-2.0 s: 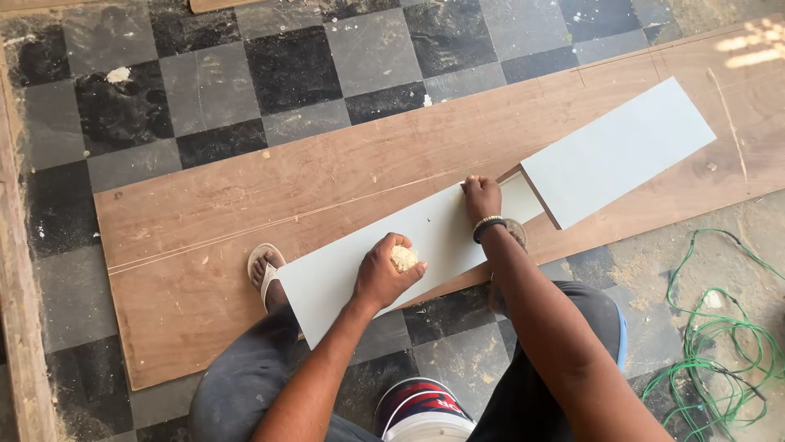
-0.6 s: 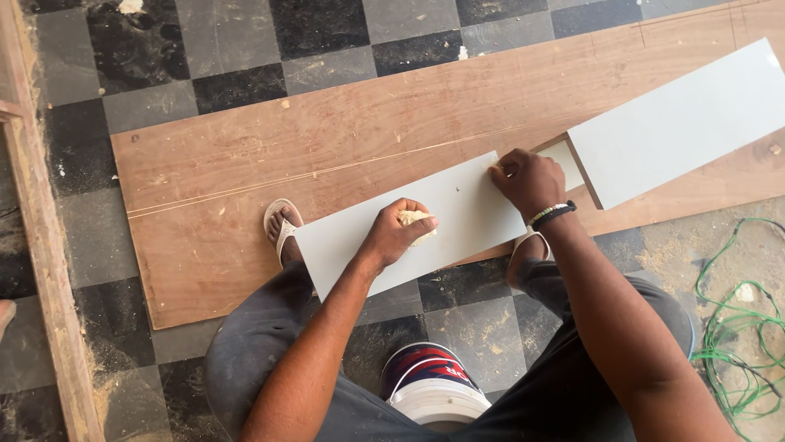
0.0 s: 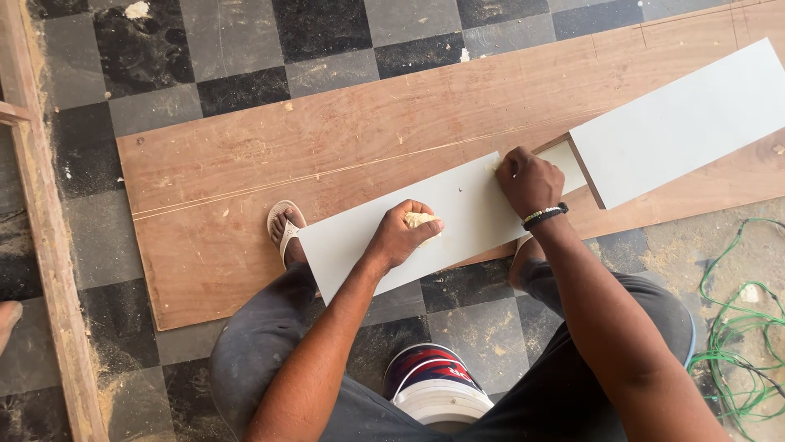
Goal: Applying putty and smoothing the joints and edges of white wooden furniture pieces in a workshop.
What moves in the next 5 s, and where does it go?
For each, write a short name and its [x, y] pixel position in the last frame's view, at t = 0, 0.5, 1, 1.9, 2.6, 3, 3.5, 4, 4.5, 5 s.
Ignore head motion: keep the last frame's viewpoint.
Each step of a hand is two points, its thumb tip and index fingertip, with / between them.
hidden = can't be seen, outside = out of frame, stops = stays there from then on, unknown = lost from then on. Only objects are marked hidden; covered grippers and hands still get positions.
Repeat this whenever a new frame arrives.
right hand: [508, 159]/[510, 164] [498, 172]/[500, 170] [512, 152]/[516, 155] [490, 177]/[498, 161] [482, 176]/[499, 173] [497, 161]/[499, 167] [485, 182]/[493, 168] [530, 149]/[525, 153] [504, 161]/[505, 166] [515, 168]/[512, 170]

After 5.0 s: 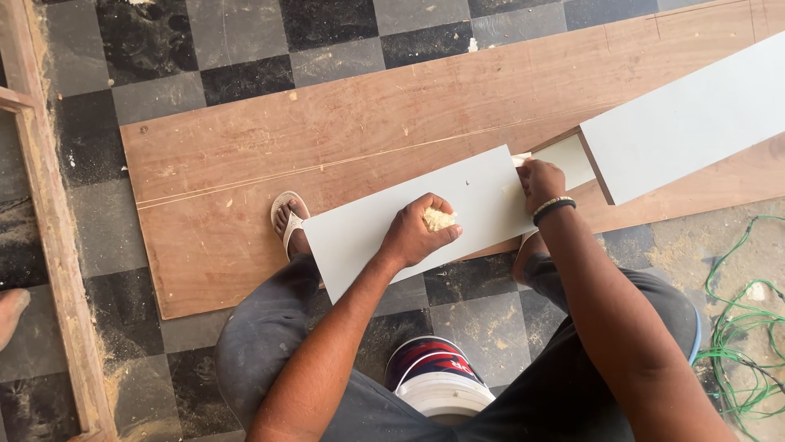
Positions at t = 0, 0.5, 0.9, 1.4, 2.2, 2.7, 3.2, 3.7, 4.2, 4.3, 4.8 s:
pale yellow crumpled ball (putty or tape): [439, 220] [440, 221] [437, 206] [413, 190] [413, 217] [401, 211] [399, 203] [409, 207] [389, 244] [392, 236] [404, 230]
left hand: [460, 231]/[447, 217] [462, 231]/[449, 217] [456, 209]/[448, 183] [393, 173]/[422, 169] [415, 190]/[426, 170] [395, 167]/[411, 197] [368, 161]/[414, 187] [377, 182]/[414, 180] [380, 233]/[392, 218] [388, 223]/[395, 214] [408, 214]/[408, 208]
right hand: [527, 160]/[524, 163] [521, 177]/[513, 181] [528, 137]/[532, 136] [408, 240]/[417, 183] [423, 204]/[417, 176] [490, 189]/[503, 152] [496, 187]/[507, 158] [511, 175]/[506, 158] [508, 169]/[515, 161] [508, 165]/[517, 158] [516, 147]/[508, 156]

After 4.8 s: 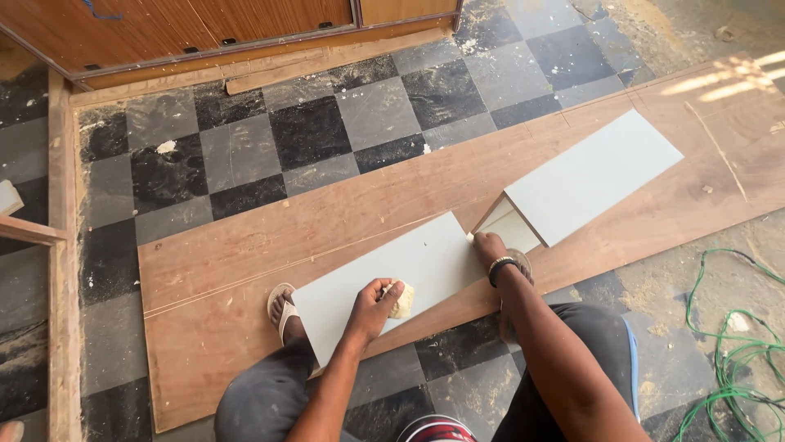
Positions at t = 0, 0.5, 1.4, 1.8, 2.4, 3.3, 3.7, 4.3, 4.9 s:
pale yellow crumpled ball (putty or tape): [400, 300] [397, 298] [395, 297] [393, 289] [375, 291] hidden hidden hidden hidden
left hand: [400, 283]/[401, 283] [400, 282]/[400, 284] [407, 287]/[401, 286] [407, 278]/[406, 275] [358, 268]/[384, 277] [359, 261]/[357, 254] [360, 264]/[365, 260] [335, 257]/[345, 257] [333, 255]/[343, 255]
right hand: [479, 233]/[476, 242] [481, 248]/[479, 257] [468, 224]/[464, 226] [480, 230]/[484, 228] [379, 324]/[375, 312] [382, 267]/[392, 230] [414, 322]/[404, 299] [405, 324]/[394, 295] [447, 304]/[431, 289]

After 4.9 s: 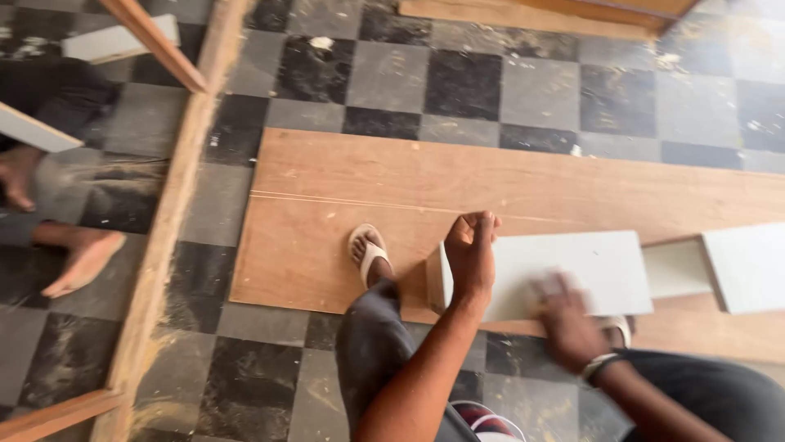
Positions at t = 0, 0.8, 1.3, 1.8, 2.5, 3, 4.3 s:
left hand: [486, 216]/[491, 221] [489, 223]/[492, 229] [477, 219]/[482, 224] [475, 224]/[481, 230] [496, 223]/[498, 231] [498, 224]/[501, 234] [516, 222]/[517, 231]
right hand: [544, 316]/[532, 294] [461, 294]/[470, 254] [483, 303]/[488, 267] [511, 281]/[527, 242] [484, 239]/[482, 217] [484, 322]/[486, 293] [456, 285]/[472, 242]

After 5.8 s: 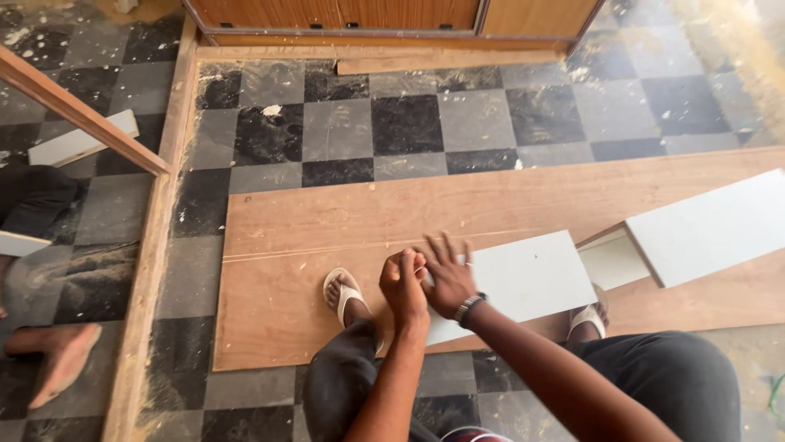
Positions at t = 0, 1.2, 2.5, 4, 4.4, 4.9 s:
pale yellow crumpled ball (putty or tape): hidden hidden [470, 277] [494, 292] [472, 295] [448, 273]
left hand: [406, 251]/[415, 256] [412, 250]/[418, 255] [430, 250]/[472, 271] [510, 290]/[502, 272] [464, 259]/[477, 290] [454, 263]/[453, 264]
right hand: [419, 276]/[414, 245] [441, 283]/[440, 263] [495, 252]/[471, 247] [526, 240]/[498, 237] [523, 235]/[494, 239] [519, 269]/[517, 261]

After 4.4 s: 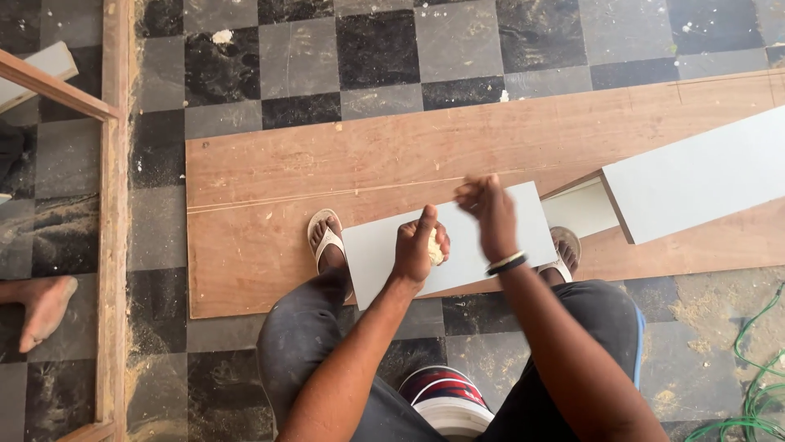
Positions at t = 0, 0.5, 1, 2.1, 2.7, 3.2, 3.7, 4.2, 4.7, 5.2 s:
pale yellow crumpled ball (putty or tape): [433, 247] [413, 219] [411, 228] [442, 226] [446, 242] [441, 236] [440, 228] [440, 225] [427, 227] [425, 217]
left hand: [425, 208]/[440, 241] [418, 209]/[421, 208] [424, 212]/[418, 213] [424, 213]/[422, 210] [455, 223]/[463, 228] [429, 212]/[447, 221] [427, 217]/[450, 223] [426, 214]/[450, 225] [431, 218]/[448, 219] [423, 203]/[437, 214]
right hand: [499, 176]/[468, 179] [496, 213]/[495, 203] [492, 210]/[499, 206] [461, 212]/[444, 211] [454, 215]/[436, 216] [441, 248]/[440, 219] [438, 235]/[431, 202] [425, 241]/[434, 204] [443, 223]/[432, 198] [440, 234]/[443, 201]

